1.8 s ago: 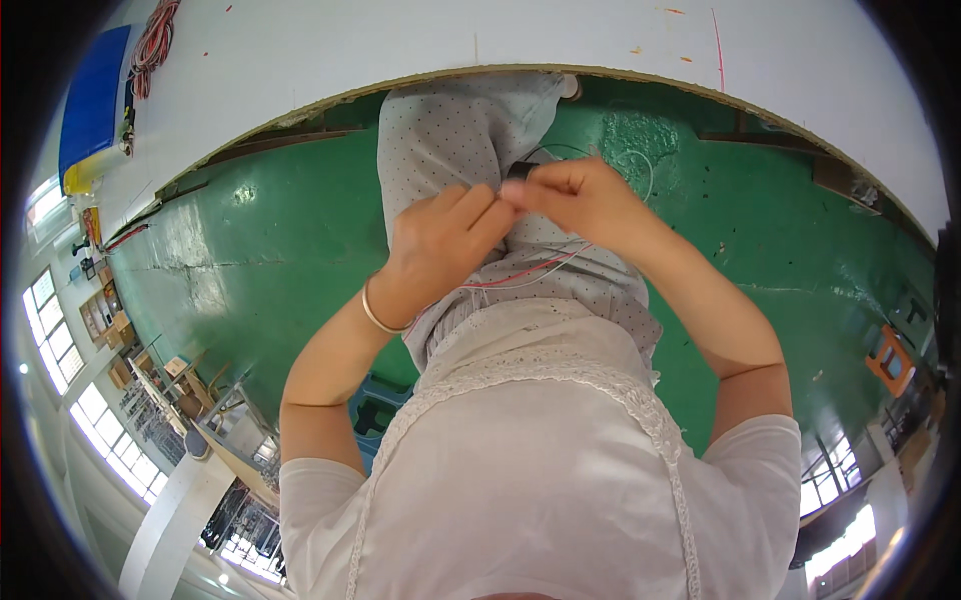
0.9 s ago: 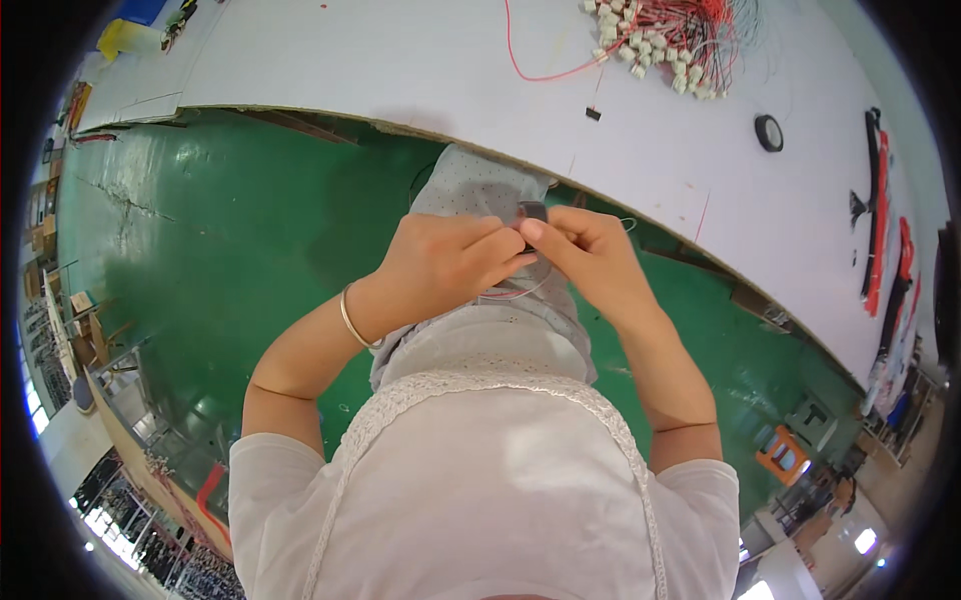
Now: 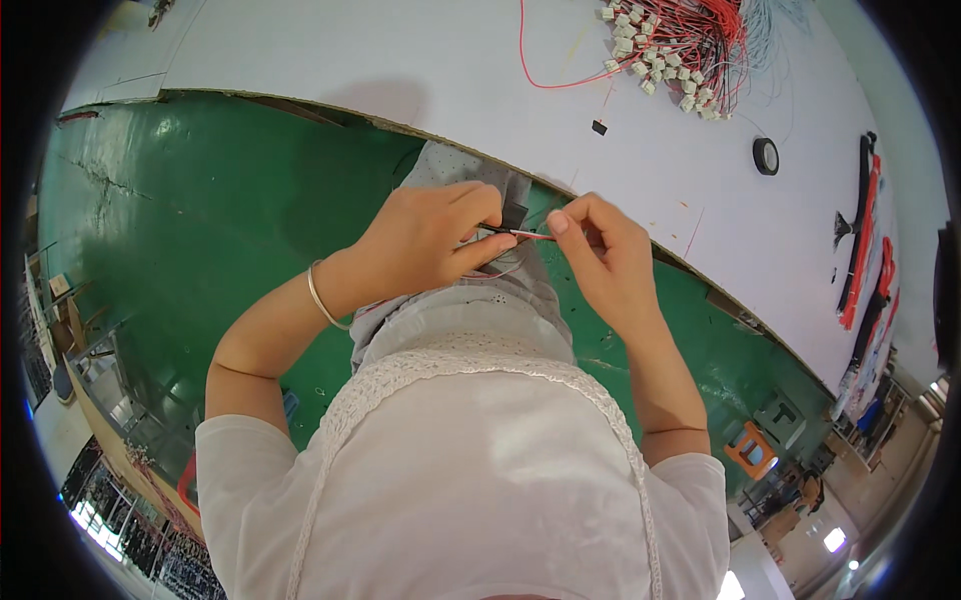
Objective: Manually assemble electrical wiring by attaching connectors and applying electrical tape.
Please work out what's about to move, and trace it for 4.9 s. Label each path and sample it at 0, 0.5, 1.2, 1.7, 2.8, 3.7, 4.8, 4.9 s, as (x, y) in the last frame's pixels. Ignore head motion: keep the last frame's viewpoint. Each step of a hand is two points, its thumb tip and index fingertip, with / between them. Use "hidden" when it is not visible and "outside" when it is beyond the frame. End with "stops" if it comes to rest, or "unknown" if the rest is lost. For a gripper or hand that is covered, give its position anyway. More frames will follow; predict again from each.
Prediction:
black electrical tape roll with brown core: (510, 214) (535, 236) (530, 224) (525, 281) (568, 254) (548, 236) (555, 263) (546, 253)
red, black and white wire harness with connector: (526, 234) (510, 271) (532, 250) (544, 256) (533, 263) (528, 253) (574, 240) (571, 238)
left hand: (507, 243)/(480, 233) (504, 241)/(501, 268) (515, 262)/(503, 255) (514, 248)/(502, 274) (533, 271)/(531, 275) (525, 266)/(519, 264) (536, 245)/(525, 265) (533, 251)/(520, 259)
right hand: (555, 224)/(556, 231) (550, 246)/(536, 243) (535, 227)/(534, 249) (550, 287)/(546, 279) (556, 298)/(563, 276) (543, 245)/(555, 263) (558, 283)/(572, 264) (537, 272)/(555, 252)

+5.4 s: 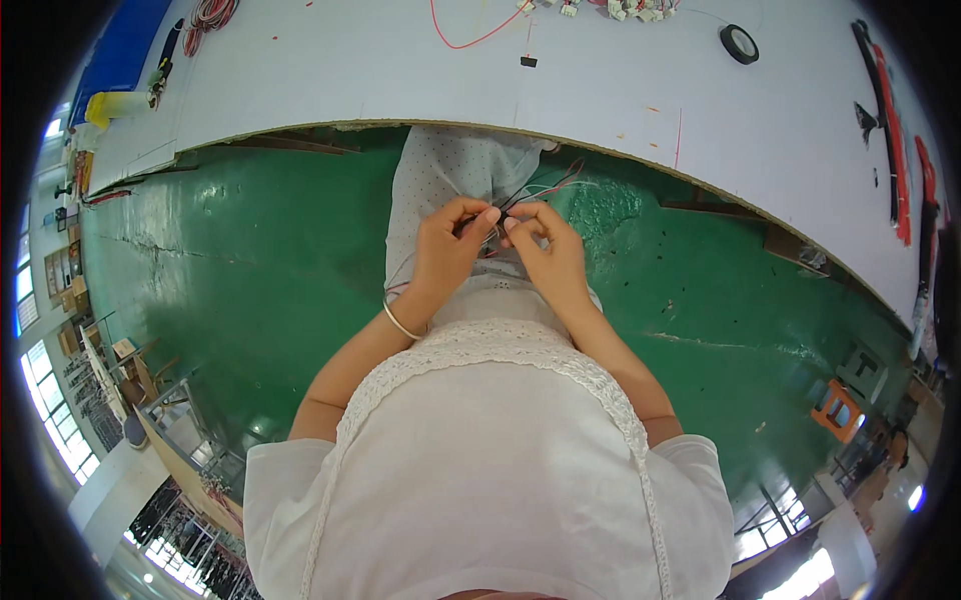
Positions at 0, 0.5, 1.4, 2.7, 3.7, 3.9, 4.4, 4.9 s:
red, black and white wire harness with connector: (510, 206) (509, 201) (456, 191) (502, 199) (519, 133) (520, 133) (528, 156) (525, 298)
left hand: (498, 215)/(494, 215) (499, 218)/(494, 224) (439, 191)/(437, 193) (420, 154)/(421, 152) (525, 87)/(536, 51) (528, 86)/(532, 46) (532, 68)/(534, 36) (483, 300)/(477, 286)
right hand: (508, 225)/(512, 216) (507, 219)/(518, 215) (481, 188)/(478, 178) (528, 219)/(521, 224) (522, 145)/(497, 160) (524, 144)/(501, 158) (530, 183)/(508, 182) (586, 295)/(584, 294)

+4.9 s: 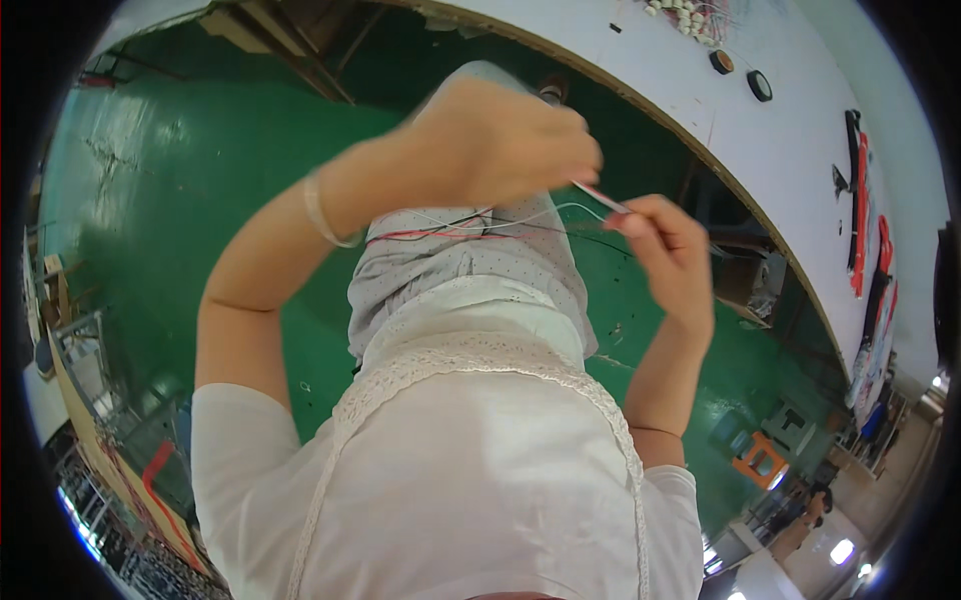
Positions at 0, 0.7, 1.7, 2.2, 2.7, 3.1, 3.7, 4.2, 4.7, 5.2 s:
red, black and white wire harness with connector: (598, 198) (478, 106) (570, 37) (587, 14) (570, 20) (582, 27) (513, 209) (526, 220) (576, 199) (545, 210)
left hand: (566, 180)/(563, 163) (133, 244)/(133, 252) (236, 105)/(253, 122) (335, 135)/(345, 160) (435, 170)/(433, 164) (425, 191)/(426, 161) (340, 162)/(343, 148) (546, 193)/(532, 199) (561, 205)/(557, 209) (534, 211)/(537, 210)
right hand: (654, 210)/(639, 219) (873, 245)/(865, 253) (757, 116)/(741, 116) (759, 139)/(719, 126) (751, 154)/(704, 134) (778, 139)/(748, 149) (570, 223)/(569, 218) (545, 225)/(545, 214) (585, 208)/(569, 207) (556, 206)/(551, 206)

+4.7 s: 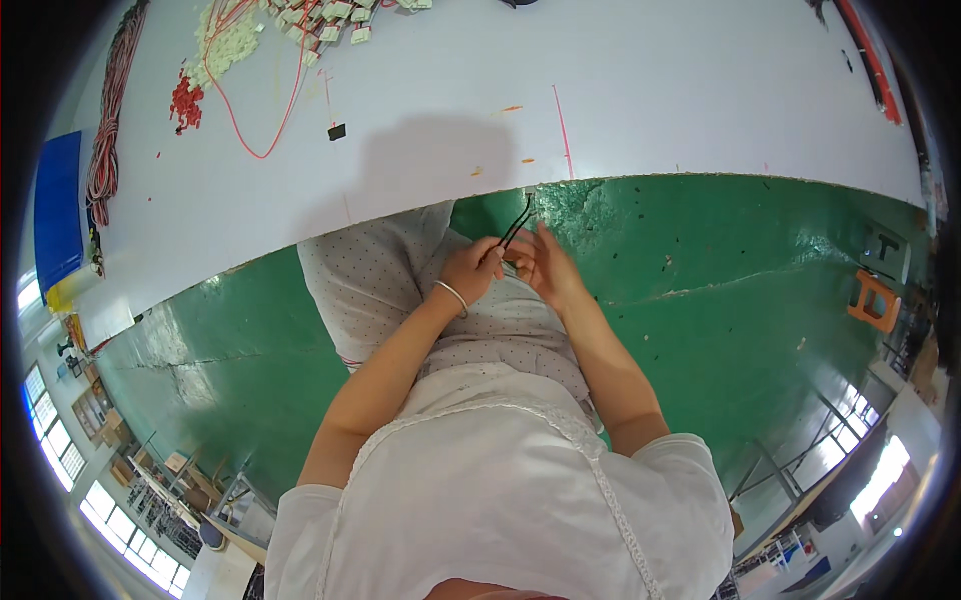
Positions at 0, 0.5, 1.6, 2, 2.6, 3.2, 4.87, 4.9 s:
black electrical tape roll with brown core: outside outside outside outside (510, 5) (435, 221) (412, 267) (412, 272)
red, black and white wire harness with connector: (508, 240) (485, 268) (328, 367) stops
red, black and white wires with white connector: hidden hidden outside (402, 105) (368, 124) (328, 138) (378, 158) (377, 165)
left hand: (500, 251)/(504, 249) (472, 286)/(478, 279) (374, 288)/(374, 269) (375, 182)/(417, 162) (362, 194)/(396, 193) (404, 241)/(400, 206) (378, 261)/(394, 248) (376, 265)/(393, 249)
right hand: (531, 229)/(516, 236) (513, 224)/(508, 227) outside (425, 196)/(419, 173) (543, 14)/outside (420, 156)/(407, 152) (433, 277)/(422, 240) (432, 279)/(421, 244)

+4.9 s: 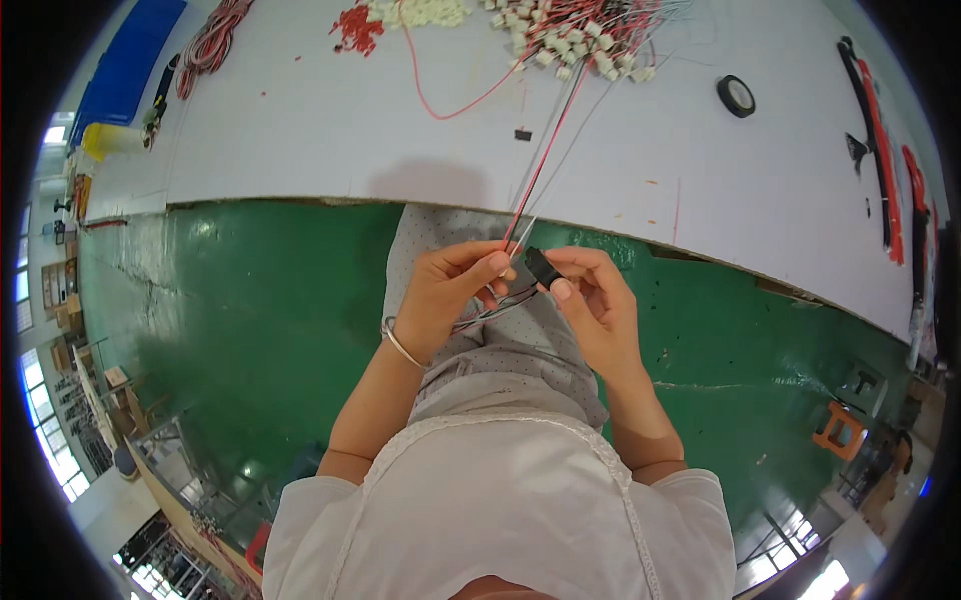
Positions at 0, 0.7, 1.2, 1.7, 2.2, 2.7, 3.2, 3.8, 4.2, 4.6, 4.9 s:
black electrical tape roll with brown core: (542, 270) (517, 261) (518, 259) (519, 263) (504, 262) (499, 262) (482, 251) (478, 249) (457, 245) (452, 257) (474, 276)
red, black and white wires with white connector: (535, 177) (542, 186) (543, 184) (545, 192) (531, 196) (530, 195) (534, 190) (528, 192) (544, 160) (546, 150) (532, 179)
left hand: (502, 256)/(512, 249) (499, 266)/(509, 251) (504, 268)/(510, 246) (507, 260)/(505, 262) (485, 259)/(494, 263) (485, 262)/(488, 258) (488, 265)/(491, 270) (484, 264)/(505, 280) (489, 269)/(497, 263) (477, 262)/(495, 271) (482, 272)/(497, 286)
right hand: (556, 282)/(552, 252) (536, 274)/(532, 255) (538, 268)/(534, 252) (534, 269)/(534, 251) (515, 266)/(512, 252) (516, 267)/(510, 249) (507, 263)/(502, 245) (509, 254)/(505, 235) (475, 247)/(468, 218) (463, 227)/(451, 226) (502, 272)/(497, 258)

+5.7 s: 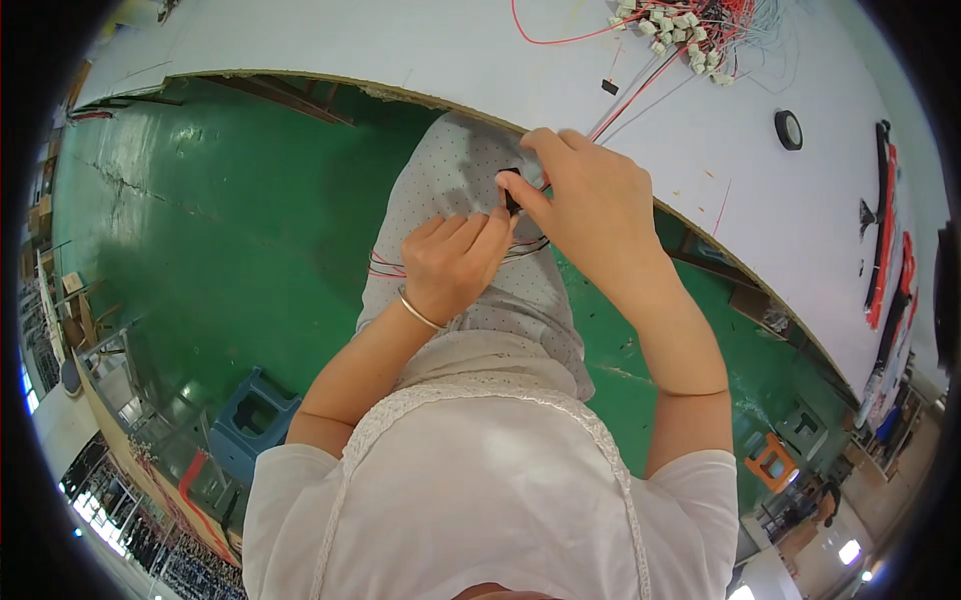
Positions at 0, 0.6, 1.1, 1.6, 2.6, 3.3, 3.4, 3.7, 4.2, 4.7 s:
black electrical tape roll with brown core: (510, 187) (540, 222) (499, 193) (488, 169) (523, 236) (520, 206) (555, 239) (537, 235) (487, 188) (550, 237)
red, black and white wires with white connector: (608, 120) (601, 128) (581, 137) (601, 106) (580, 154) (589, 125) (587, 158) (587, 149) (588, 115) (604, 157)
left hand: (506, 220)/(498, 217) (507, 230)/(510, 240) (506, 225)/(489, 227) (490, 226)/(483, 228) (502, 240)/(490, 245) (481, 213)/(499, 236) (505, 236)/(516, 251) (512, 236)/(501, 241) (491, 223)/(494, 225) (514, 239)/(516, 250)
right hand: (513, 178)/(539, 159) (548, 240)/(546, 199) (553, 207)/(542, 186) (469, 172)/(480, 156) (548, 247)/(543, 217) (529, 227)/(518, 193) (563, 250)/(561, 220) (559, 250)/(552, 228) (485, 205)/(482, 181) (566, 260)/(562, 232)

